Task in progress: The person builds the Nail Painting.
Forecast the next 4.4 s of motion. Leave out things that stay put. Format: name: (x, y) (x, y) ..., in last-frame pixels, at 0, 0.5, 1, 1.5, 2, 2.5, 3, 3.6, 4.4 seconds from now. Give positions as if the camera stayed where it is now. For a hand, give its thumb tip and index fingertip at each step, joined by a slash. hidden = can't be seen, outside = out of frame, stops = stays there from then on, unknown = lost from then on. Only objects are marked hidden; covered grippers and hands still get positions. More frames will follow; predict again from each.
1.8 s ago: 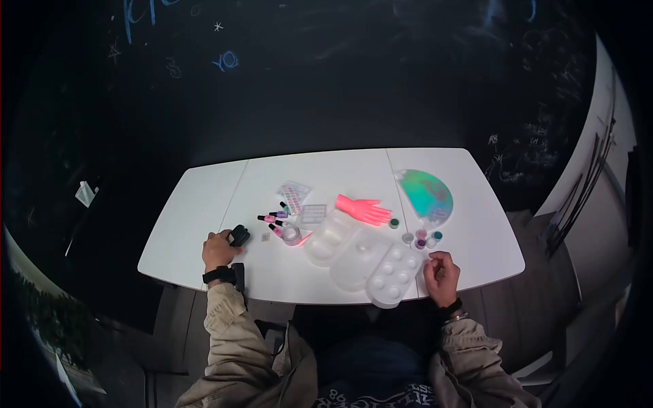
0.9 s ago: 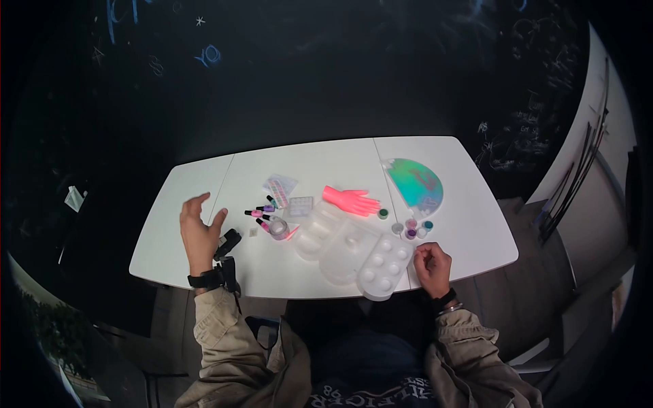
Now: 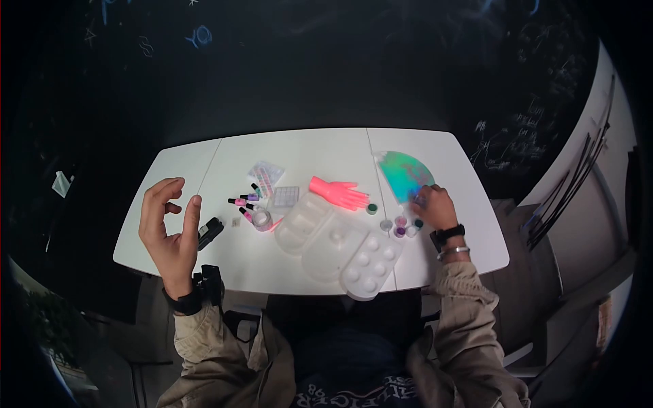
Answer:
holographic semicircular backboard: (405, 176) (402, 173) (416, 132) (284, 193) (298, 194) (404, 168) (409, 173) (398, 190) (376, 210)
white plastic base tray: (336, 245) (336, 245) (336, 245) (336, 245) (336, 245) (336, 245) (336, 245) (353, 255) (358, 252)
left hand: (195, 197)/(184, 182) (206, 200)/(196, 184) (218, 204)/(213, 188) (267, 222)/(257, 190) (258, 221)/(248, 190) (312, 228)/(306, 214) (338, 252)/(339, 228) (330, 251)/(339, 240) (330, 252)/(339, 242)
right hand: (415, 207)/(422, 196) (404, 211)/(411, 190) (439, 175)/(434, 151) (368, 245)/(335, 221) (394, 243)/(413, 188) (440, 206)/(448, 191) (440, 196)/(443, 185) (413, 198)/(420, 198) (373, 225)/(382, 215)

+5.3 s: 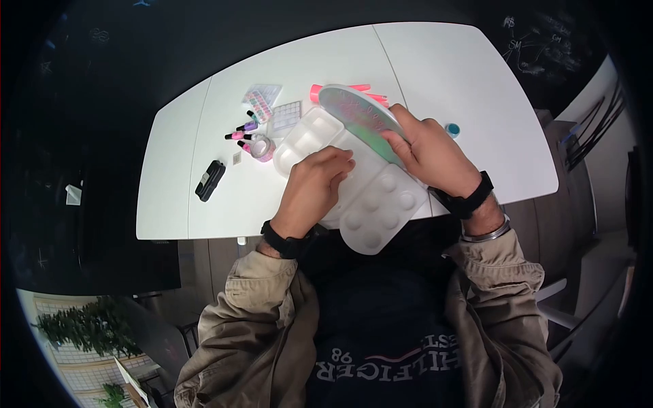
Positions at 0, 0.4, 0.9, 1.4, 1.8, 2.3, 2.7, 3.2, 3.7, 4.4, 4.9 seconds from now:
holographic semicircular backboard: (365, 121) (358, 122) (360, 121) (358, 122) (371, 118) (360, 108) stops
white plastic base tray: (353, 182) (336, 191) (338, 199) (329, 196) (335, 183) (295, 233) stops
pink practice hand: (347, 91) (347, 91) (347, 91) (347, 91) (347, 91) (347, 91) (343, 90) (273, 49) (249, 106) (347, 146) (354, 164)
left hand: (342, 173)/(349, 165) (341, 172)/(349, 165) (341, 172)/(349, 165) (353, 181)/(352, 170) (371, 193)/(370, 163) (273, 98)/(277, 88) (312, 94)/(315, 82) (257, 60)/(264, 41) (225, 219)/(250, 223) (334, 181)/(313, 113) (340, 174)/(351, 140)
right hand: (384, 137)/(390, 120) (381, 141)/(388, 128) (383, 141)/(389, 127) (385, 135)/(398, 121) (446, 100)/(461, 70) (560, 96)/(570, 97) (569, 112)/(581, 116) (563, 114)/(578, 121) (421, 156)/(434, 125) (363, 185)/(374, 106) (376, 179)/(363, 148)

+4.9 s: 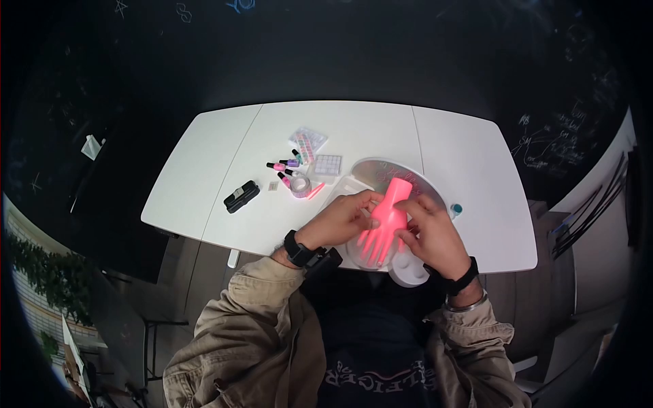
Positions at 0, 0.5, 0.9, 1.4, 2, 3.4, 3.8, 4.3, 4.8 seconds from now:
holographic semicircular backboard: (399, 177) (399, 177) (399, 177) (399, 177) (399, 177) (403, 182) (382, 169) (360, 143) (378, 147)
white plastic base tray: (375, 243) (375, 243) (375, 243) (375, 243) (375, 243) (394, 231) (372, 219) (359, 196) (381, 202)
pink practice hand: (387, 218) (385, 220) (385, 221) (384, 221) (384, 221) (382, 220) (358, 204) (341, 180) (367, 189)
left hand: (372, 224)/(386, 200) (372, 222)/(385, 201) (372, 224)/(387, 205) (370, 224)/(383, 208) (367, 222)/(381, 206) (368, 215)/(376, 202) (341, 196)/(351, 186) (318, 172)/(327, 162) (344, 184)/(353, 171)
right hand: (400, 232)/(398, 208) (401, 228)/(397, 212) (400, 231)/(398, 216) (398, 235)/(396, 219) (399, 232)/(395, 215) (393, 235)/(393, 221) (460, 199)/(459, 188) (429, 211)/(424, 194) (443, 216)/(433, 209)

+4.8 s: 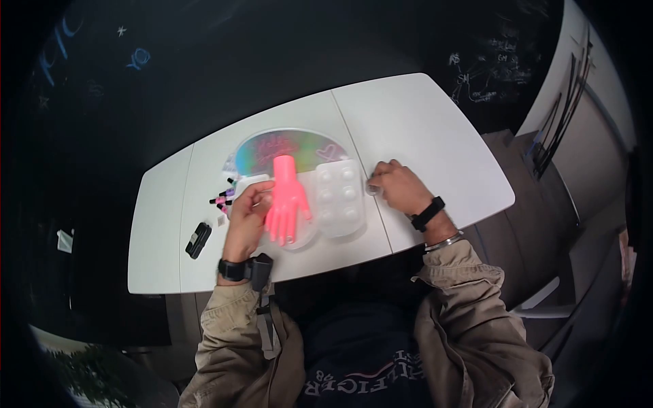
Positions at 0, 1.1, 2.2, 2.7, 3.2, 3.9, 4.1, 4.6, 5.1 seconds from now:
holographic semicircular backboard: (290, 150) (305, 160) (310, 158) stops
white plastic base tray: (298, 207) (318, 213) stops
pink practice hand: (288, 197) (316, 204) stops
purple glitter pot: hidden (400, 184) (359, 179) (348, 182) stops
pink glitter pot: hidden (407, 178) hidden hidden hidden (364, 175) stops
teal glitter pot: (395, 177) (395, 177) (395, 177) (395, 177) (395, 177) (395, 177) (395, 177) (395, 177) (413, 170)
left hand: (269, 199)/(274, 183) (302, 206)/(300, 195) (258, 223)/(255, 217) (270, 228)/(267, 221) (271, 229)/(269, 222) (270, 227)/(267, 223) (271, 227)/(268, 224) (257, 227)/(254, 225) (254, 227)/(244, 220)
right hand: (386, 190)/(372, 187) (409, 187)/(407, 175) (368, 184)/(353, 173) (359, 184)/(349, 178) (362, 184)/(346, 178) (364, 178)/(364, 174) (366, 180)/(363, 177) (418, 158)/(410, 151) (418, 174)/(411, 162)

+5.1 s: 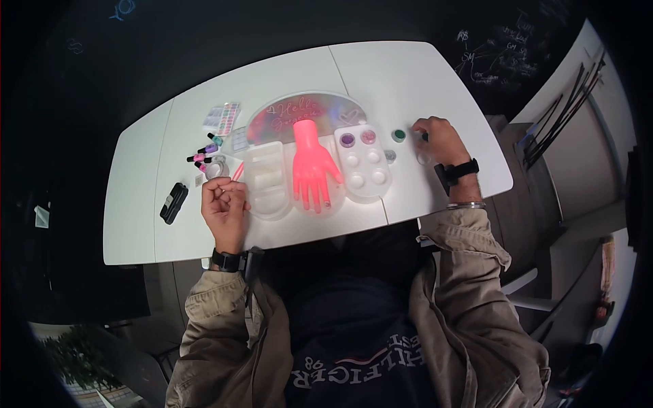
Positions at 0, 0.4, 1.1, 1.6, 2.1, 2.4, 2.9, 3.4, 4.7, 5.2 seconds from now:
green glitter pot: (399, 135) (398, 135) (370, 139) (338, 159) (334, 162) stops
teal glitter pot: (423, 137) (409, 138) (384, 141) (376, 145) (366, 150) (359, 153) (356, 158) (349, 158) stops
silver glitter pot: (390, 155) (390, 155) (390, 155) (390, 155) (390, 155) (390, 155) (390, 155) (390, 155) (383, 151) (349, 183)
white glitter pot: (423, 158) hidden hidden hidden hidden hidden hidden (422, 157) (405, 152) hidden
left hand: (238, 188)/(227, 180) (239, 185)/(229, 182) (243, 187)/(238, 185) stops
right hand: (422, 143)/(415, 129) (406, 142)/(397, 129) (386, 144)/(377, 134) (361, 163)/(356, 159) (361, 165)/(355, 161) (372, 160)/(368, 146) (372, 161)/(375, 152) (418, 153)/(418, 137) (393, 161)/(380, 145) (366, 186)/(362, 179)

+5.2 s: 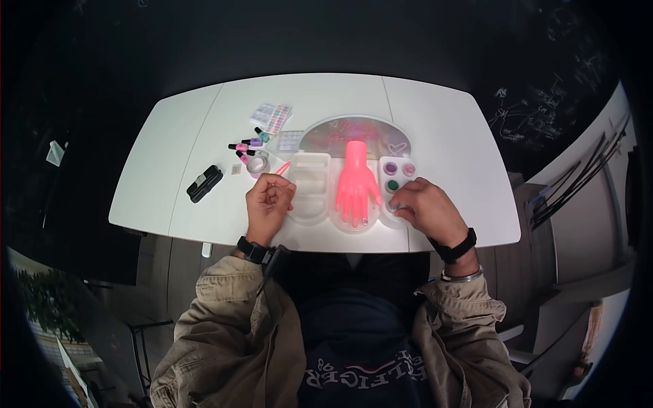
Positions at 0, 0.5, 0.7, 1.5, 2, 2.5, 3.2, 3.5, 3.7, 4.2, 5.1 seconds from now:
white glitter pot: hidden hidden hidden (417, 205) (414, 202) hidden hidden hidden hidden (432, 207) (432, 207)
left hand: (291, 187)/(287, 183) (292, 187)/(286, 183) (292, 187)/(287, 184) (292, 187)/(288, 184) (292, 186)/(288, 184) (293, 188)/(288, 185) (309, 201)/(307, 200) (316, 208)/(318, 202) (316, 210)/(320, 203) (259, 141)/(257, 136) (258, 115)/(254, 108)
right hand: (399, 213)/(398, 205) (400, 213)/(399, 206) (401, 213)/(401, 207) (410, 210)/(416, 201) (415, 200)/(412, 198) (405, 206)/(404, 205) (405, 213)/(404, 214) (409, 212)/(408, 210) (402, 218)/(402, 214) (391, 248)/(393, 244) (387, 247)/(390, 247)

